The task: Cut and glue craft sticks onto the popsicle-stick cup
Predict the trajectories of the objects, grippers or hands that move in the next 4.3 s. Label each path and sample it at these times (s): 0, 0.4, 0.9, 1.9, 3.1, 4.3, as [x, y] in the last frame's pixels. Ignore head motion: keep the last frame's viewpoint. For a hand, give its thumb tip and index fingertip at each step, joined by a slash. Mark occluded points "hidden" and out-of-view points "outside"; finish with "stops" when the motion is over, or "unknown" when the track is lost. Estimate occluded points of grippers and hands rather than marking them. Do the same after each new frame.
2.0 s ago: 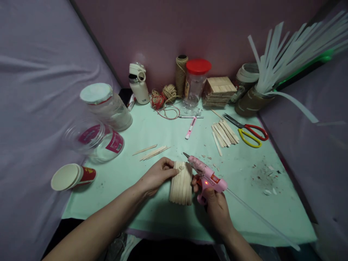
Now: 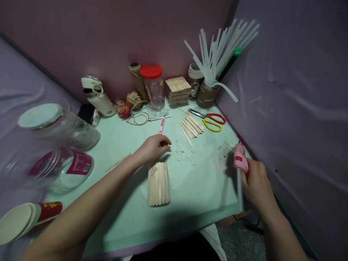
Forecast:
left hand: [169, 148]/[172, 146] [175, 151]/[178, 150] [178, 151]/[179, 154] [166, 139]/[165, 139] [166, 141]/[165, 141] [167, 143]/[165, 141]
right hand: [238, 167]/[239, 159] [236, 167]/[239, 155] [197, 165]/[195, 155] [174, 137]/[172, 140] [167, 141]/[168, 145] [167, 141]/[168, 144]

